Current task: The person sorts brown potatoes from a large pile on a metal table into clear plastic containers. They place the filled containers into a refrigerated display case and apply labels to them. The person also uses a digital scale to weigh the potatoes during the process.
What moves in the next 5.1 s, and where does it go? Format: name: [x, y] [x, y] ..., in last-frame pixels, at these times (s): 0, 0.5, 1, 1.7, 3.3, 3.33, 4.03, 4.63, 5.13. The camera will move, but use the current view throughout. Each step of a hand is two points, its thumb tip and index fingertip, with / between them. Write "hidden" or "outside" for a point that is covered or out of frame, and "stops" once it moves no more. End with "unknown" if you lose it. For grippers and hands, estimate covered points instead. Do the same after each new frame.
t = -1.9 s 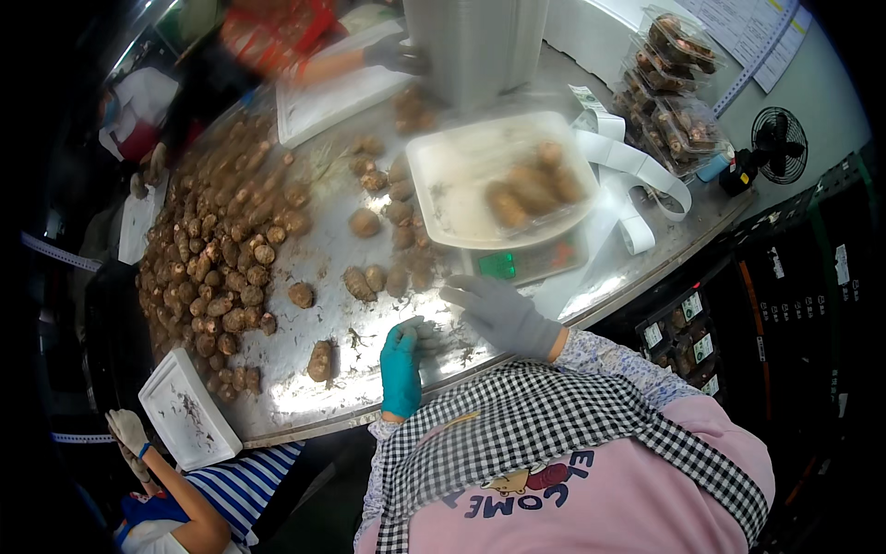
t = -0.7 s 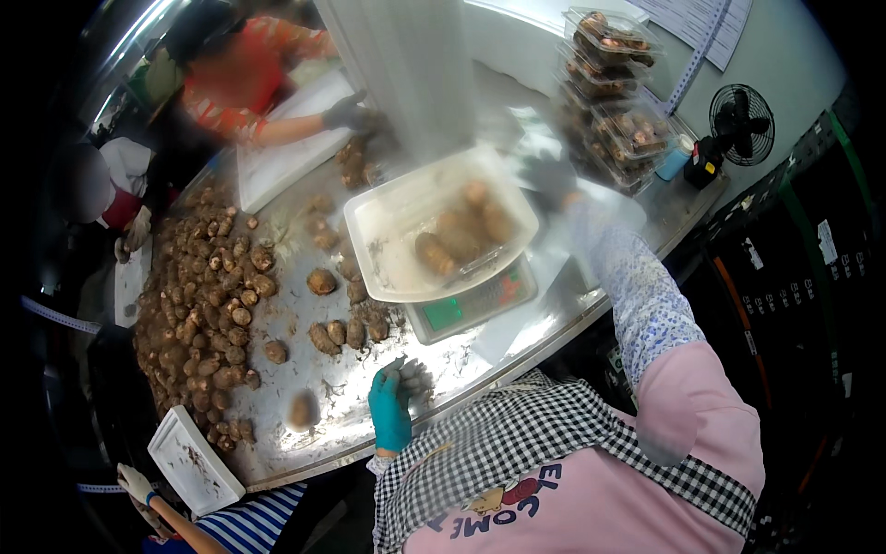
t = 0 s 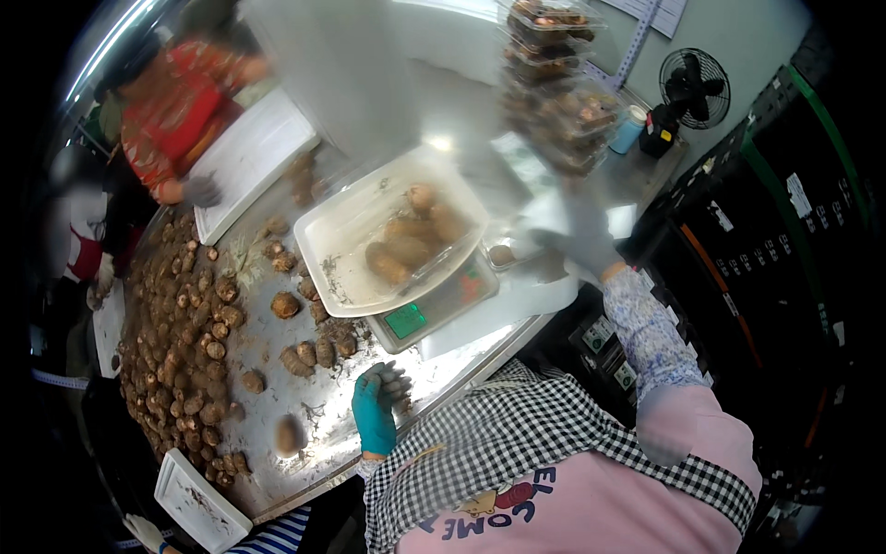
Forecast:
white label strip: [574, 249] [604, 218] [581, 239] [600, 229] stops
small brown taro: [501, 255] [501, 255] [501, 255] [512, 251] hidden hidden hidden [379, 216] [368, 231]
left hand: [374, 375]/[385, 367] [372, 378]/[382, 369] [368, 389]/[378, 377] [367, 390]/[377, 380] [363, 399]/[374, 389] [363, 402]/[374, 391] [368, 394]/[379, 383] [362, 400]/[369, 389] [298, 386]/[290, 379]
right hand: [550, 234]/[561, 187] [600, 217]/[615, 193] [601, 212]/[609, 182] [509, 242]/[511, 228] [484, 204]/[488, 188] [491, 204]/[493, 189] [513, 220]/[509, 211] [392, 223]/[384, 199] [357, 317]/[340, 316]

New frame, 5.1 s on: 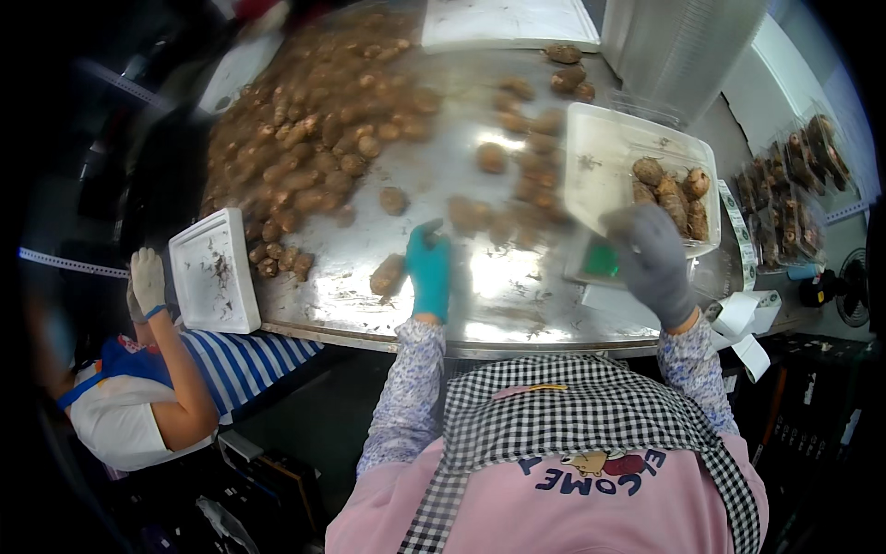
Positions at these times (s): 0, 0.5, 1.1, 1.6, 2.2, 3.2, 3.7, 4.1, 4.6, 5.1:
round brown taro: [393, 201] [395, 193] [503, 250] [512, 265] [521, 278] [514, 279] [519, 277] [536, 281] [546, 281] [548, 274]
left hand: [448, 237]/[442, 225] [414, 194]/[396, 189] [482, 242]/[517, 237] [496, 270]/[514, 252] [494, 271]/[526, 258] [523, 292]/[495, 248] [532, 290]/[508, 251] [541, 300]/[534, 262] [526, 272]/[520, 272] [534, 274]/[528, 257]
right hand: [619, 234]/[611, 221] [545, 308]/[537, 298] [534, 279]/[535, 253] [540, 286]/[546, 256] [552, 264]/[555, 258] [525, 310]/[529, 305] [520, 313]/[522, 306] [551, 277]/[541, 273] [546, 296]/[544, 264] [549, 297]/[549, 257]

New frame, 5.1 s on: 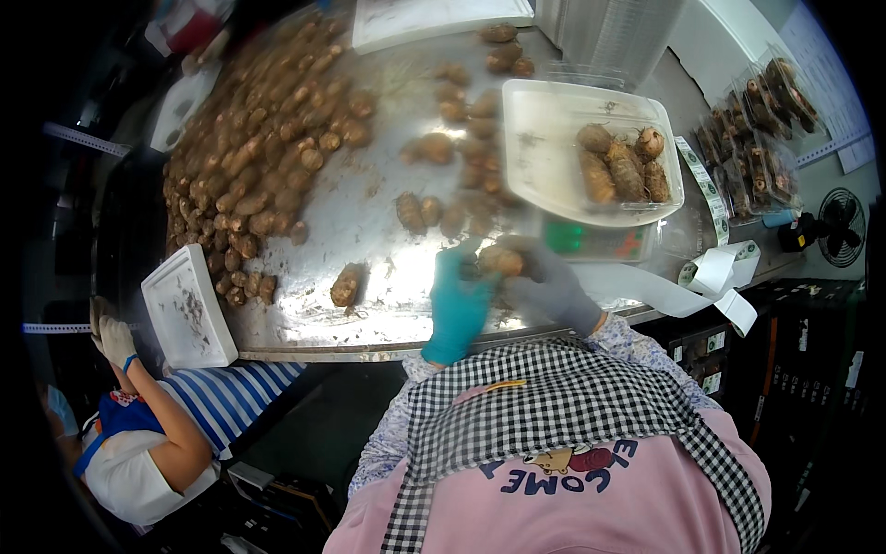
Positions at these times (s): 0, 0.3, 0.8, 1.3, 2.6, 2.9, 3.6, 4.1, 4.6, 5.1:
clear clamshell container of taro: [622, 166] [622, 166] [622, 166] [622, 166] [612, 168] [618, 173] [611, 166] [603, 166] [629, 175] [799, 183]
round brown taro: [501, 262] [504, 268] [566, 202] [670, 149] hidden hidden hidden hidden hidden hidden
small brown taro: [594, 138] [594, 138] [594, 138] [594, 138] [594, 138] [594, 138] [594, 138] [594, 138] [613, 141] hidden
left hand: [486, 264]/[478, 248] [452, 257]/[448, 259] [451, 266]/[453, 267] [457, 271]/[457, 273] [482, 232]/[479, 231] [536, 177]/[528, 151] [546, 199]/[548, 173] [525, 180]/[532, 170] [541, 188]/[552, 179] [744, 171]/[745, 170]
right hand: [507, 284]/[501, 244] [508, 289]/[502, 254] [564, 231]/[581, 188] [666, 166]/[687, 140] [671, 126]/[668, 118] [703, 142]/[680, 122] [667, 200]/[651, 189] [657, 193]/[648, 182] [677, 209]/[661, 198] [814, 220]/[813, 208]

